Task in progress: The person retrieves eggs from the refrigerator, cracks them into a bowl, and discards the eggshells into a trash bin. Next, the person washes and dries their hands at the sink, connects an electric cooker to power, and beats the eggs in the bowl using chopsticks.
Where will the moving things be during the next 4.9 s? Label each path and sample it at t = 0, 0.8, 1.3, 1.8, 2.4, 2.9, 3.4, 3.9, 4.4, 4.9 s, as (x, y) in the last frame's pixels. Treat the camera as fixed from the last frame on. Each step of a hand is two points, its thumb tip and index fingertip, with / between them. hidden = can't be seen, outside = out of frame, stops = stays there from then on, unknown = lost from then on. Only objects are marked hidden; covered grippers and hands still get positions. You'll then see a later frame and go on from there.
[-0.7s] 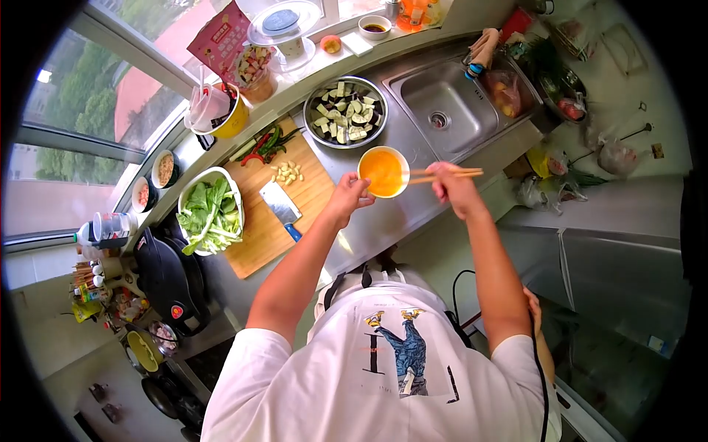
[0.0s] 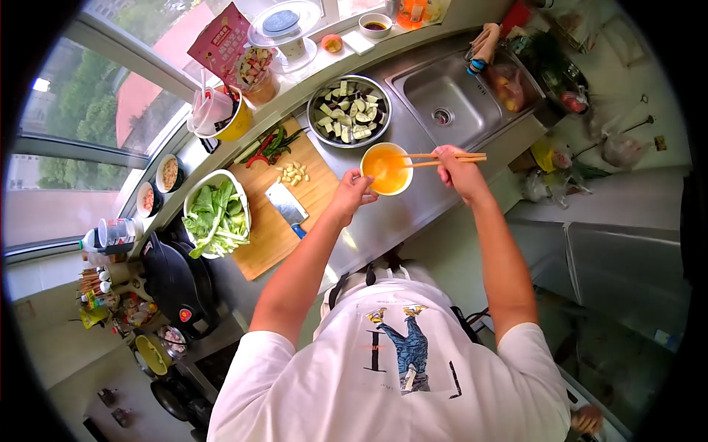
small white bowl of eggs: (386, 169) (380, 165) (379, 169) (377, 174) (376, 169) (379, 172) (373, 177) (364, 178) stops
pair of wooden chopsticks: (439, 159) (425, 160) (421, 167) (417, 172) (419, 170) (421, 168) (416, 173) (403, 176) (404, 167) (401, 168)
left hand: (372, 175)/(368, 173) (366, 176)/(363, 174) (366, 180)/(364, 177) (364, 185)/(364, 183) (364, 179)/(363, 178) (367, 181)/(367, 180) (361, 188)/(362, 188) (353, 186)/(353, 185) (355, 183)/(357, 184) (356, 183)/(359, 182)
right hand: (440, 149)/(435, 160) (422, 149)/(420, 159) (422, 156)/(419, 166) (420, 159)/(415, 168) unknown

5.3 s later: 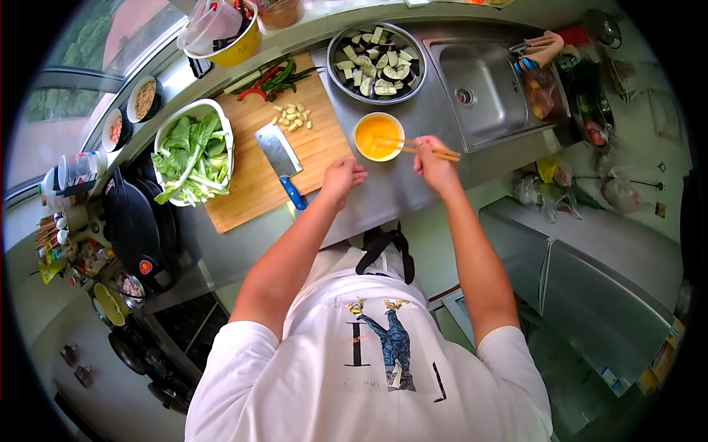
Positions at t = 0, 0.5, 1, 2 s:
pair of wooden chopsticks: (420, 148) (417, 154) (404, 177) (423, 164)
left hand: (353, 157)/(357, 162) (306, 174)/(310, 175) (285, 203)/(291, 202) (341, 202)/(347, 201)
right hand: (416, 142)/(413, 150) (422, 146)/(417, 153) (410, 168)/(406, 173) (422, 157)/(418, 163)

